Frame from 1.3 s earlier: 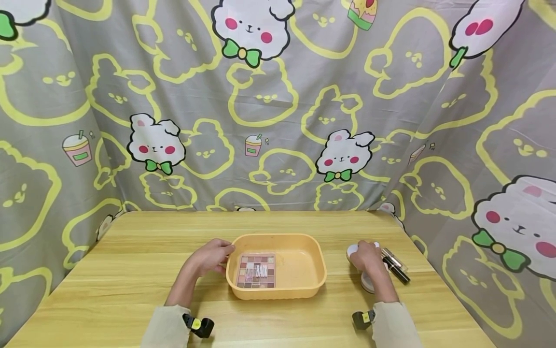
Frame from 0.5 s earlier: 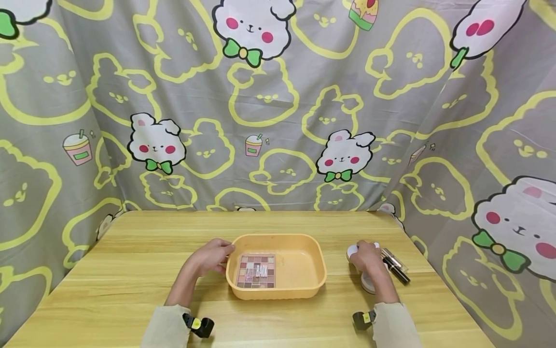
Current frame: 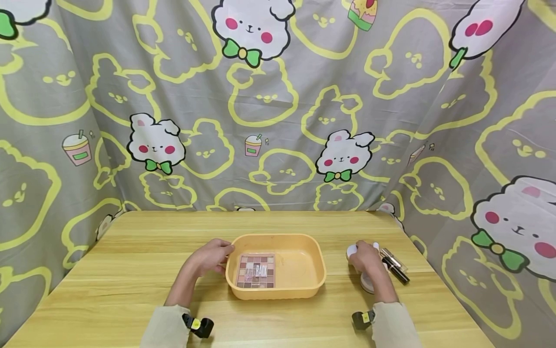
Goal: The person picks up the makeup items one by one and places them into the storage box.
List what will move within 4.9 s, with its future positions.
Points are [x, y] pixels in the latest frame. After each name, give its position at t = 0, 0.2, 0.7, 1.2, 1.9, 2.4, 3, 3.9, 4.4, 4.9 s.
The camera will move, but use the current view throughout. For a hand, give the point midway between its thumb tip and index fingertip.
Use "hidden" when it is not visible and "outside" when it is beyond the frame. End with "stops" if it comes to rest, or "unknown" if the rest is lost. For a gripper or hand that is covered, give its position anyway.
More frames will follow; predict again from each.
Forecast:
round mirror: [355, 253] [355, 253] [351, 253] [345, 255] stops
right hand: [358, 253] [358, 254] [353, 253] [345, 256] [346, 264] [346, 263] [346, 257] [344, 254] [347, 251] [350, 249]

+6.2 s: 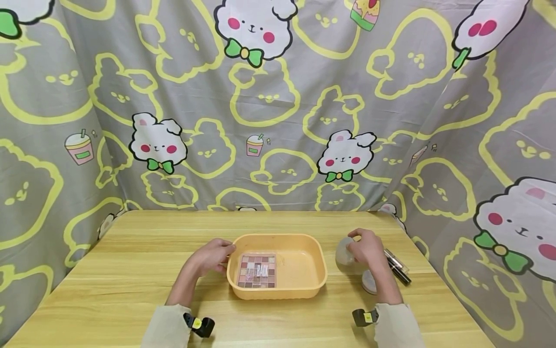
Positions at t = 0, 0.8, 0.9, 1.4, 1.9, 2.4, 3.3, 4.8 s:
round mirror: [346, 251] [343, 241] [342, 240] [332, 238] [318, 243] [302, 253] [291, 270] [289, 276]
right hand: [352, 242] [348, 232] [347, 231] [338, 229] [322, 233] [304, 244] [293, 262] [295, 271]

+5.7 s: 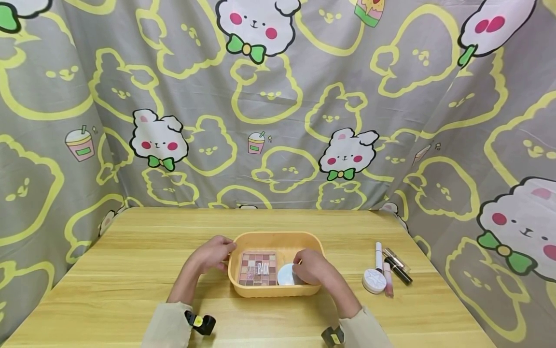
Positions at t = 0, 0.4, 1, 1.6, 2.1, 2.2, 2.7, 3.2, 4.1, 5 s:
right hand: [296, 270] [295, 271] [295, 266] [297, 262] [305, 250] [308, 248] [325, 241] [342, 241] [365, 253] [374, 266]

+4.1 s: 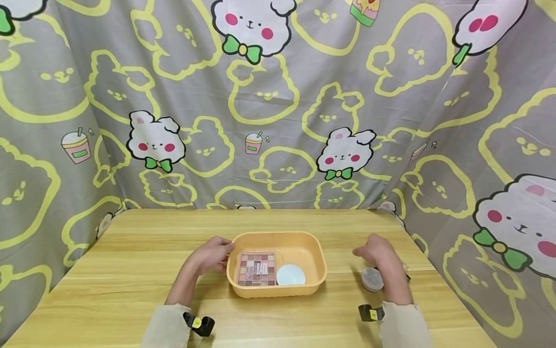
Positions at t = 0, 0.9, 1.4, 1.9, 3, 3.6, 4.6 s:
round white powder compact: [373, 279] [372, 279] [368, 277] [364, 275] [362, 271] [359, 270] [356, 268]
right hand: [363, 252] [372, 265] unknown

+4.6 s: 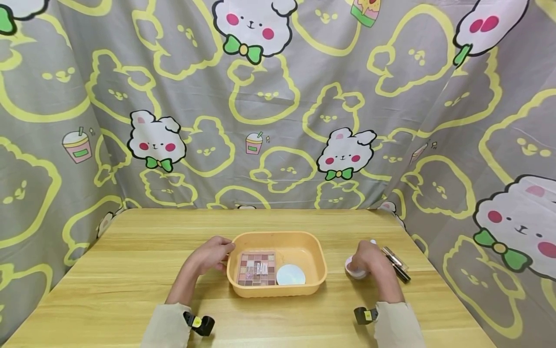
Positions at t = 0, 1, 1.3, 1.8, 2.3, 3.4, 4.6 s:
round white powder compact: [356, 268] [355, 264] [355, 263] [352, 253] [349, 247] [335, 235] [307, 239]
right hand: [357, 266] [358, 262] [359, 260] [357, 252] [353, 245] [339, 231] [312, 236]

